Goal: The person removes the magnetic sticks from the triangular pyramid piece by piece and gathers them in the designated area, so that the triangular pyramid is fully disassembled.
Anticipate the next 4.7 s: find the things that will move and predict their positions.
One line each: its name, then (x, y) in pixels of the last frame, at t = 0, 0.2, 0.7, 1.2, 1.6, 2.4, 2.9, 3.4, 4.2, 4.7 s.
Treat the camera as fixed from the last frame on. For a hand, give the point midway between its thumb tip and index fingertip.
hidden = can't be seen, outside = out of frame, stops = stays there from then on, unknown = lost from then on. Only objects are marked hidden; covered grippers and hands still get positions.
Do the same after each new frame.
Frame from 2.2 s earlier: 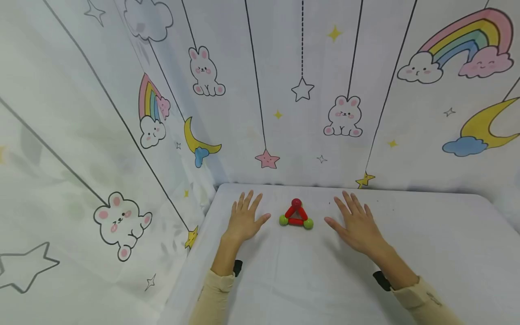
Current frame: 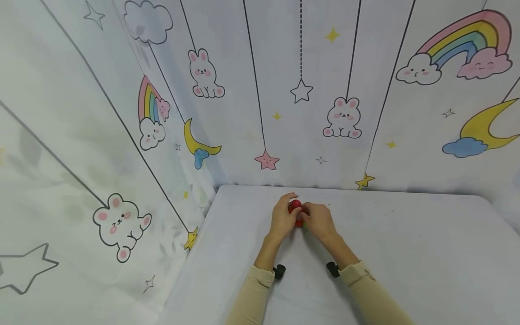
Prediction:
magnetic stick and ball structure: (298, 219) (298, 220) (298, 216) (301, 216) (302, 217) (304, 219) (303, 219) (304, 221) (312, 218) (313, 218)
red magnetic ball: (295, 204) (295, 205) (284, 199) (274, 202) (272, 207) (271, 214) (272, 215) (273, 216) (276, 218) (277, 219)
left hand: (300, 203) (299, 202) (289, 198) (277, 201) (274, 205) (273, 210) (275, 208) (276, 208) (279, 212) (280, 211)
right hand: (303, 212) (303, 212) (309, 211) (323, 212) (328, 213) (336, 224) (329, 212) (293, 212) (282, 217) (285, 219)

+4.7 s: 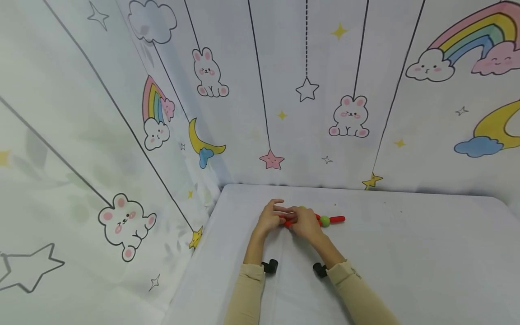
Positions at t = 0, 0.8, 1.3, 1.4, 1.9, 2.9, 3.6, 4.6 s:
red magnetic ball: (282, 219) (281, 219) (275, 213) (274, 210) (264, 204) (296, 205) (312, 196) (306, 196)
left hand: (285, 211) (284, 211) (275, 205) (275, 203) (264, 197) (285, 195) (314, 193) (310, 192)
right hand: (290, 219) (290, 221) (291, 223) (291, 223) (291, 224) (291, 225) (294, 228) (303, 229)

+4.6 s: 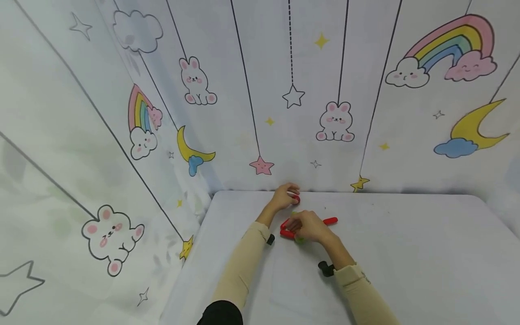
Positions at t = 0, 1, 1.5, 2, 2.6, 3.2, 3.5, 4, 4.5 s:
red magnetic ball: (296, 200) (264, 196) (252, 198) stops
left hand: (300, 196) (266, 192) (253, 195) (254, 198) (255, 193) (277, 214) (286, 224) (288, 227) (287, 228)

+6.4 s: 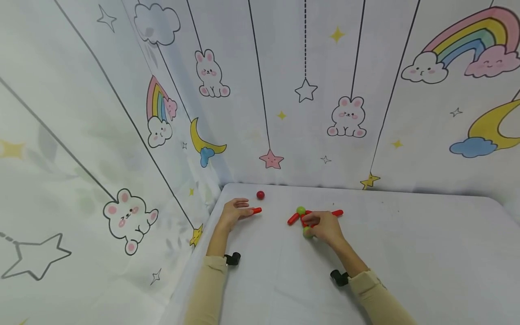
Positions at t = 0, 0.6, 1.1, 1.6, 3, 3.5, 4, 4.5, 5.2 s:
left hand: (251, 206) (243, 200) (245, 197) (243, 197) (286, 210) (289, 212) (293, 216) (292, 217) (288, 213)
right hand: (307, 227) (307, 227) (306, 228) (306, 227) (305, 210) (302, 209) (300, 207) (301, 207) (303, 211)

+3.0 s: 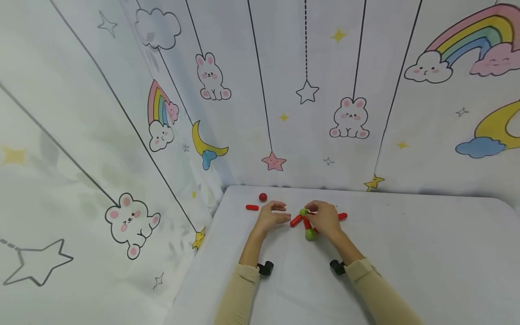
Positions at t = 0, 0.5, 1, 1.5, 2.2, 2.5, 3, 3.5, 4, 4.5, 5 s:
magnetic stick and ball structure: (311, 222) (310, 223) (310, 223) (311, 224) (314, 228) stops
red magnetic stick: (296, 220) (295, 221) (296, 222) (297, 221) (295, 219) (295, 219) (295, 221) (290, 221) (269, 212) (251, 213) (251, 211)
green magnetic ball: (310, 235) (310, 234) (312, 236) (311, 237) (313, 241) (315, 243) stops
left hand: (289, 212) (292, 214) (295, 219) (294, 219) (291, 215) (290, 215) (289, 215) (284, 213) (262, 205) (243, 207) (243, 206)

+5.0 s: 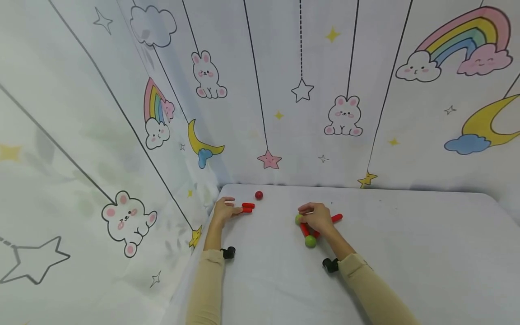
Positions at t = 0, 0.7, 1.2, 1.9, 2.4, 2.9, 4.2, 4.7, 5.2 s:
green magnetic ball: (310, 241) (310, 241) (310, 241) (310, 241) (305, 237) (302, 233) stops
left hand: (239, 204) (241, 205) (241, 204) (243, 203) (257, 202) (278, 208) (306, 225) stops
right hand: (301, 215) (301, 217) (307, 221) (314, 231) (312, 230) stops

